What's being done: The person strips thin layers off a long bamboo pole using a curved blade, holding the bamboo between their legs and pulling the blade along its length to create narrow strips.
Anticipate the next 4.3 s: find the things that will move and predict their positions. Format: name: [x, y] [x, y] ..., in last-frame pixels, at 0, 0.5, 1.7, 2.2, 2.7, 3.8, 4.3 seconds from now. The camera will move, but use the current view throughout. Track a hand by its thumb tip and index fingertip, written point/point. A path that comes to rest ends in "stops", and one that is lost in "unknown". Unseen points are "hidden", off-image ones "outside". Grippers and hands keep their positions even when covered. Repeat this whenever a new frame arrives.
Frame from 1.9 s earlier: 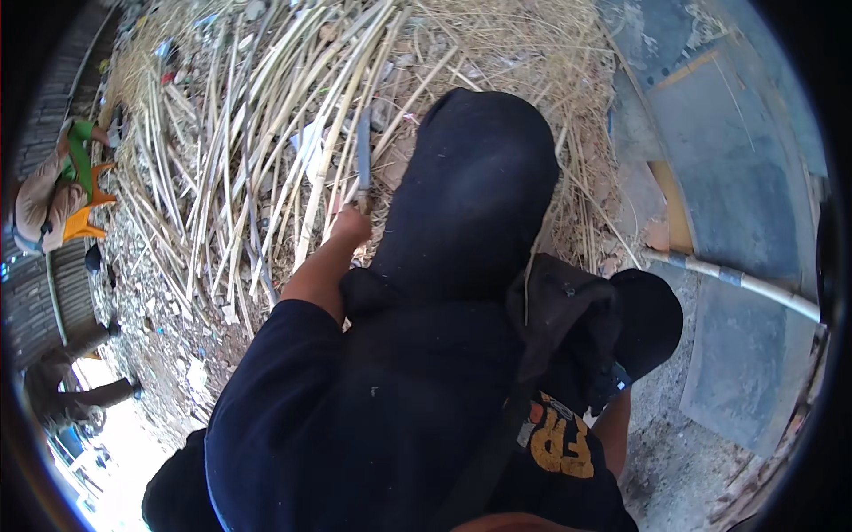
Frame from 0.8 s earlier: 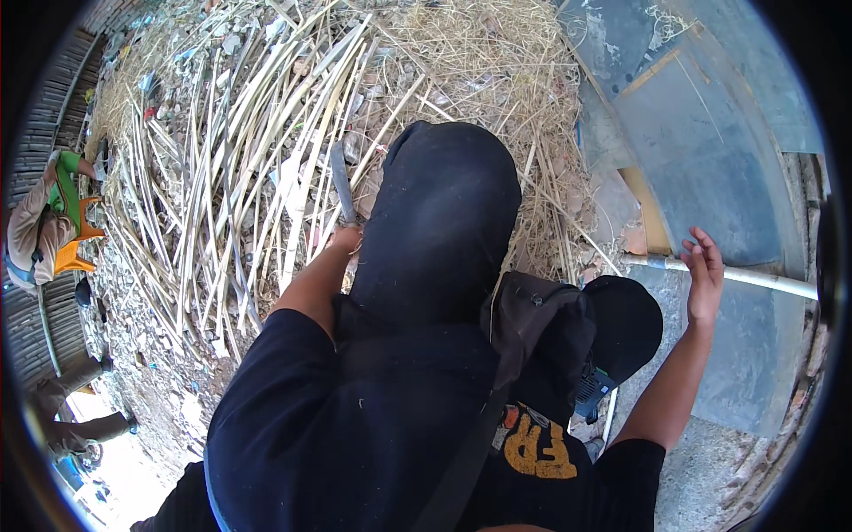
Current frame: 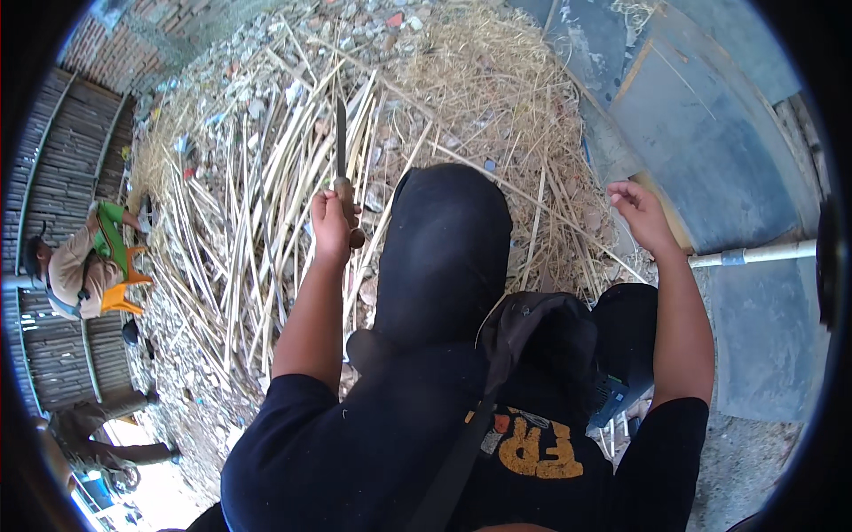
machete with wooden handle: [341, 157] [578, 64] [637, 143] [650, 140] [646, 137] [666, 117] [664, 122]
long thin bamboo strip: hidden hidden [264, 229] [273, 231] [299, 254] [248, 235] [236, 141]
left hand: [334, 195]/[336, 192] [583, 153]/[562, 116] [315, 302]/[287, 302] [303, 290]/[280, 292] [300, 288]/[284, 286] [266, 317]/[266, 318] [238, 308]/[252, 313]
right hand: [612, 199]/[608, 191] [603, 207]/[593, 168] [648, 182]/[650, 193] [660, 181]/[661, 195] [658, 178]/[660, 192] [677, 164]/[666, 178] [657, 180]/[658, 176]

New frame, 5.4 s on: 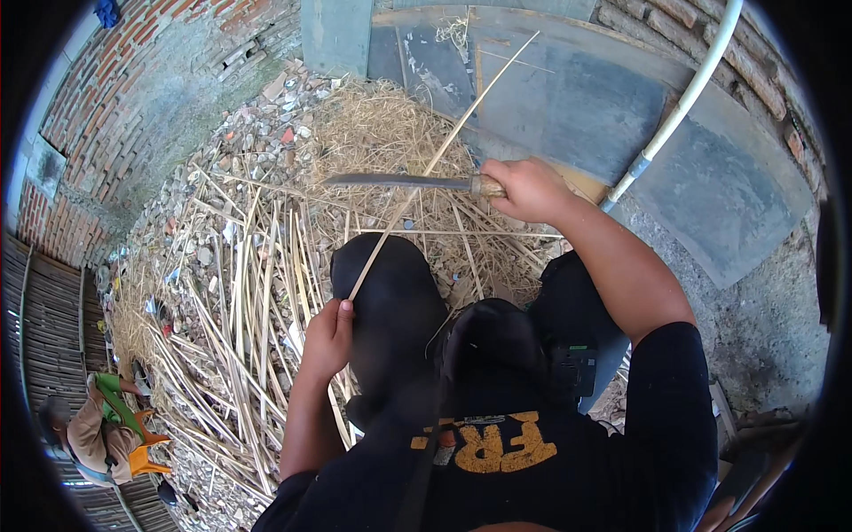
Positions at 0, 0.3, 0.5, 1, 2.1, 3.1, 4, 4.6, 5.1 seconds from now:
machete with wooden handle: [419, 181] [425, 170] [424, 191] [430, 174] [416, 189] [414, 190] [437, 181] [432, 184] [426, 187]
long thin bamboo strip: [419, 184] [426, 187] [426, 189] [412, 183] [424, 194] [432, 194] [438, 225] [424, 211] [423, 215]
left hand: [348, 300]/[347, 319] [347, 314]/[343, 334] [353, 318]/[346, 336] [362, 328]/[347, 343] [362, 333]/[356, 351] [362, 350]/[358, 368] [366, 356]/[357, 368] [357, 368]/[352, 377] [353, 370]/[344, 365]
right hand: [497, 198]/[489, 174] [497, 190]/[496, 172] [493, 199]/[490, 179] [497, 189]/[494, 172] [491, 206]/[486, 191] [494, 207]/[485, 195] [508, 191]/[498, 181] stops

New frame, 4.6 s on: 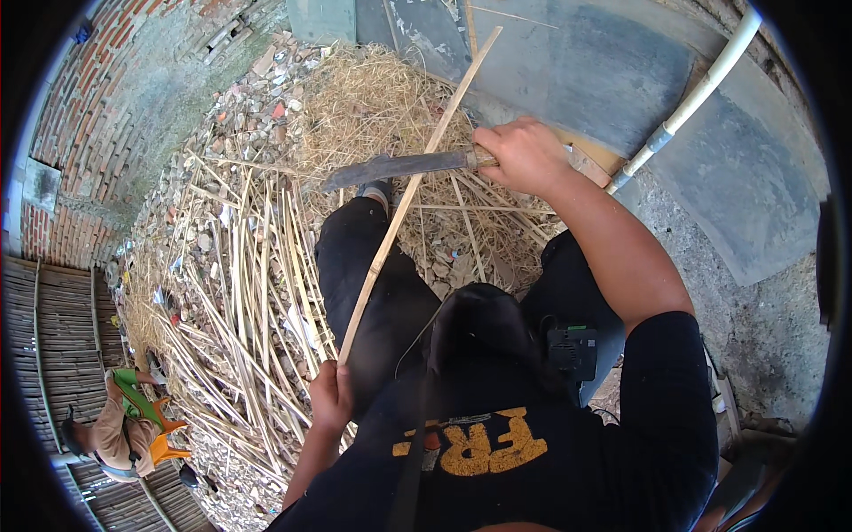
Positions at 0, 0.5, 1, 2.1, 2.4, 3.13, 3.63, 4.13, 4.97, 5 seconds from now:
machete with wooden handle: [413, 164] [407, 167] [396, 195] [427, 119] [408, 132] [397, 191] [395, 181] [382, 204] [403, 153] [397, 157]
long thin bamboo strip: [410, 192] [410, 195] [418, 206] [425, 195] [391, 180] [417, 192] [367, 198] [386, 188] [413, 197] [412, 197]
left hand: [344, 365]/[341, 373] [341, 366]/[333, 360] [344, 354]/[336, 355] [343, 349]/[335, 363] [337, 360]/[338, 364] [335, 357]/[341, 370] [335, 356]/[331, 360] [338, 344]/[346, 357] [350, 344]/[351, 356] [349, 344]/[351, 356]
right hand: [486, 166]/[492, 147] [489, 171]/[488, 153] [480, 192]/[474, 175] [500, 153]/[495, 131] [492, 165]/[484, 141] [485, 190]/[475, 174] [480, 188]/[476, 169] [468, 201]/[466, 185] [475, 185]/[472, 173] [475, 185]/[472, 174]

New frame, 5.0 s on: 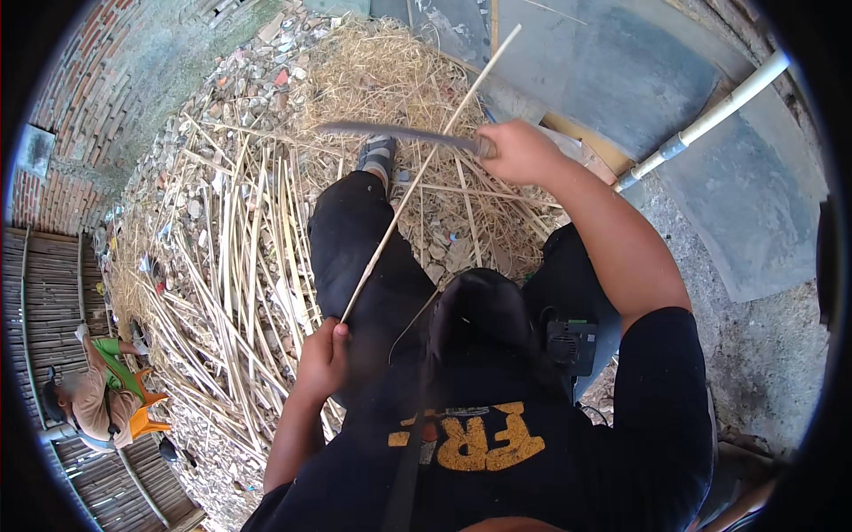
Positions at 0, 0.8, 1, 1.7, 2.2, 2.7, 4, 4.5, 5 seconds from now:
machete with wooden handle: [407, 132] [399, 170] [418, 132] [435, 105] [436, 144] [426, 105] [419, 115] [411, 140] [404, 169]
long thin bamboo strip: [419, 174] [430, 173] [417, 165] [424, 163] [441, 194] [408, 173] [416, 166] [429, 164] [435, 171]
left hand: [343, 324]/[343, 337] [341, 322]/[341, 338] [341, 317]/[343, 335] [343, 319]/[340, 333] [343, 324]/[339, 330] [327, 333]/[320, 337] [339, 293]/[336, 310] stops
right hand: [486, 169]/[483, 157] [487, 175]/[482, 159] [494, 163]/[491, 155] [503, 150]/[499, 137] [515, 160]/[509, 150] [496, 148]/[501, 124] [483, 162]/[488, 149] [486, 167]/[489, 155] [486, 170]/[485, 159]

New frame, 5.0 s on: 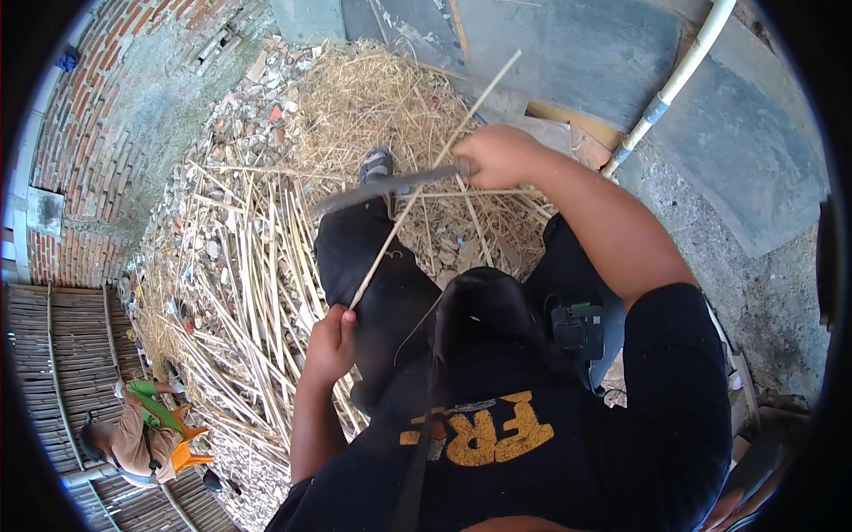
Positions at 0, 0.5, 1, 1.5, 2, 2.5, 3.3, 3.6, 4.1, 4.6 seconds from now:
machete with wooden handle: [395, 182] [409, 139] [411, 117] [407, 156] [409, 136] [423, 104] [410, 144] [414, 145] [409, 158] [393, 165]
long thin bamboo strip: [425, 180] [416, 171] [406, 170] [421, 175] [423, 170] [421, 170] [422, 168] [419, 170] [389, 169] [400, 168]
right hand: [474, 170]/[472, 159] [481, 160]/[478, 150] [484, 145]/[481, 138] [491, 153]/[491, 147] [492, 145]/[486, 136] [494, 146]/[492, 134] [489, 158]/[487, 143] [490, 157]/[491, 141] [491, 160]/[488, 149] [473, 167]/[469, 149]

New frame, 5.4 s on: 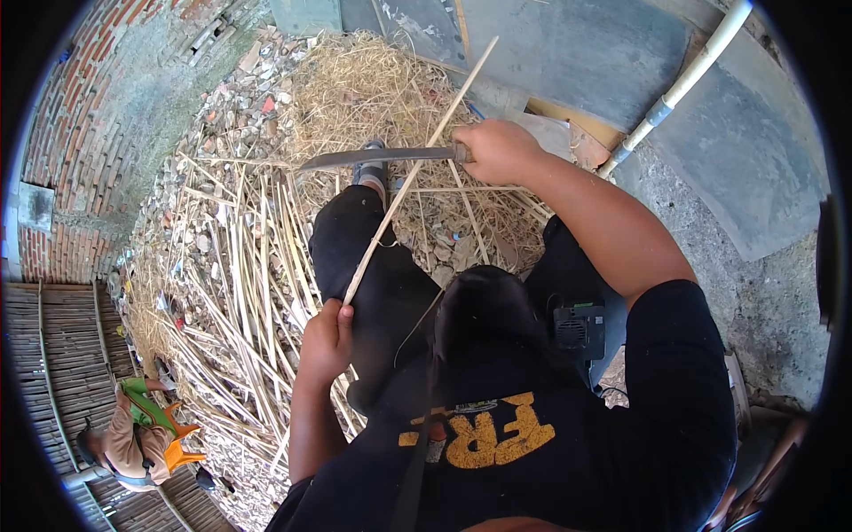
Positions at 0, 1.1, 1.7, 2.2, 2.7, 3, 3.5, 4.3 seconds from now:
machete with wooden handle: [386, 154] [396, 145] [423, 93] [431, 91] [419, 100] [422, 89] [436, 78] [402, 171]
long thin bamboo strip: [413, 173] [406, 165] [411, 164] [409, 163] [408, 162] [409, 156] [410, 161] [407, 176]
left hand: [349, 304]/[344, 318] [348, 305]/[343, 320] [349, 303]/[345, 315] [346, 303]/[345, 317] [347, 304]/[344, 316] [348, 305]/[346, 315] [349, 306]/[344, 314] [340, 331]/[338, 341]
right hand: [475, 162]/[471, 146] [483, 151]/[472, 136] [492, 138]/[486, 130] [493, 131]/[491, 124] [492, 134]/[487, 125] [497, 131]/[488, 120] [501, 129]/[491, 115] [492, 152]/[487, 142]

